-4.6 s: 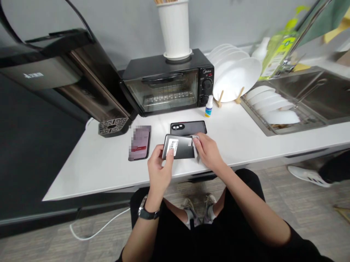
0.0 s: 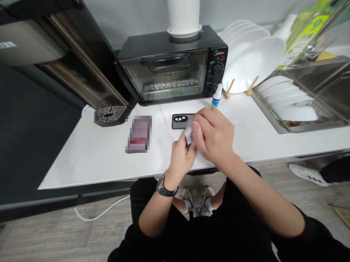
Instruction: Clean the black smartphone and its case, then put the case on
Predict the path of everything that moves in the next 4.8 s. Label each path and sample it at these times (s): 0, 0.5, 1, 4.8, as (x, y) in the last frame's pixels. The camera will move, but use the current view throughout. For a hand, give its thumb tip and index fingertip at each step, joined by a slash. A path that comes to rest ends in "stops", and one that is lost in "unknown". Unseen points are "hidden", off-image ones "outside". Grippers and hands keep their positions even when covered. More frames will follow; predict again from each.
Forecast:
black smartphone: (190, 144) (191, 142) hidden (203, 129)
white cleaning wipe: (188, 134) (190, 134) (179, 140) (178, 138)
right hand: (194, 120)/(190, 125) (192, 125)/(190, 127) (178, 131)/(171, 124) (179, 123)/(182, 125)

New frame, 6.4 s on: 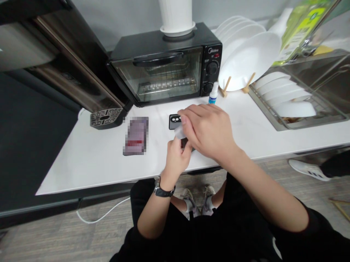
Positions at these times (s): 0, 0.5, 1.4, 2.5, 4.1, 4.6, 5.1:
black smartphone: (187, 142) (202, 128) (205, 141) hidden (204, 140) (212, 137) (211, 136)
white cleaning wipe: (179, 132) (172, 136) (222, 131) (187, 150) (214, 133) (191, 146) hidden
left hand: (191, 139)/(191, 131) (192, 142)/(192, 141) (201, 147)/(199, 146) unknown
right hand: (178, 121)/(177, 122) (173, 131)/(174, 133) (230, 122)/(220, 125) (181, 150)/(176, 139) (217, 127)/(212, 129) (193, 145)/(189, 135) (178, 155)/(172, 141)

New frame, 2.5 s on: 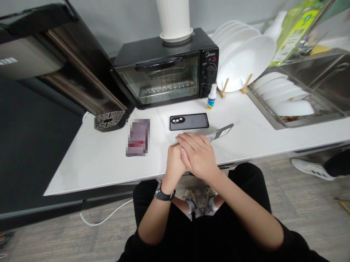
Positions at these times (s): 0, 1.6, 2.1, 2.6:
black smartphone: hidden (204, 139) (212, 136) (211, 135)
white cleaning wipe: (187, 149) (214, 133) (191, 145) hidden
right hand: (182, 149)/(176, 139) (216, 126)/(211, 128) (193, 144)/(189, 135) (179, 153)/(173, 140)

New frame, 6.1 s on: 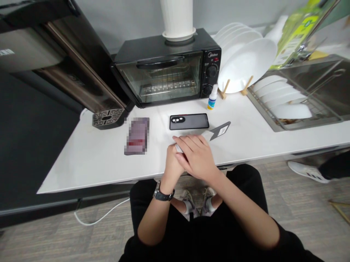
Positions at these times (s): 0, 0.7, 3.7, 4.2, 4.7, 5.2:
black smartphone: (210, 135) (211, 135) (209, 134) (199, 140) (203, 140) (201, 133)
white cleaning wipe: (179, 148) (179, 147) hidden (200, 134) (218, 131) (213, 133)
left hand: (190, 149)/(191, 152) (189, 148)/(191, 151) (187, 146)/(190, 150) (194, 144)/(196, 147) (199, 145)/(199, 144) (210, 133)/(208, 132)
right hand: (174, 155)/(172, 139) (175, 152)/(173, 140) (176, 147)/(172, 142) (202, 129)/(197, 132) (221, 123)/(216, 131) (223, 125)/(201, 123)

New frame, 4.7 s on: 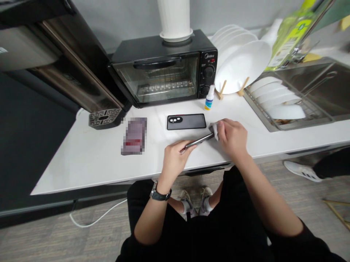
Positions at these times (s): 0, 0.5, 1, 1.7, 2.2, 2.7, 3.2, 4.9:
black smartphone: (199, 140) (196, 134) hidden hidden (200, 133) (204, 138) hidden (201, 134)
white cleaning wipe: (214, 131) (208, 133) (188, 124) (195, 125) (199, 125) (189, 130) hidden (183, 122)
left hand: (195, 146)/(195, 145) (205, 133)/(204, 132) unknown
right hand: (216, 124)/(212, 131) (218, 125)/(197, 124) (191, 117)/(184, 124) (191, 114)/(190, 122) (209, 107)/(211, 118) (190, 126)/(185, 121) (184, 119)/(190, 125) (185, 124)/(184, 120)

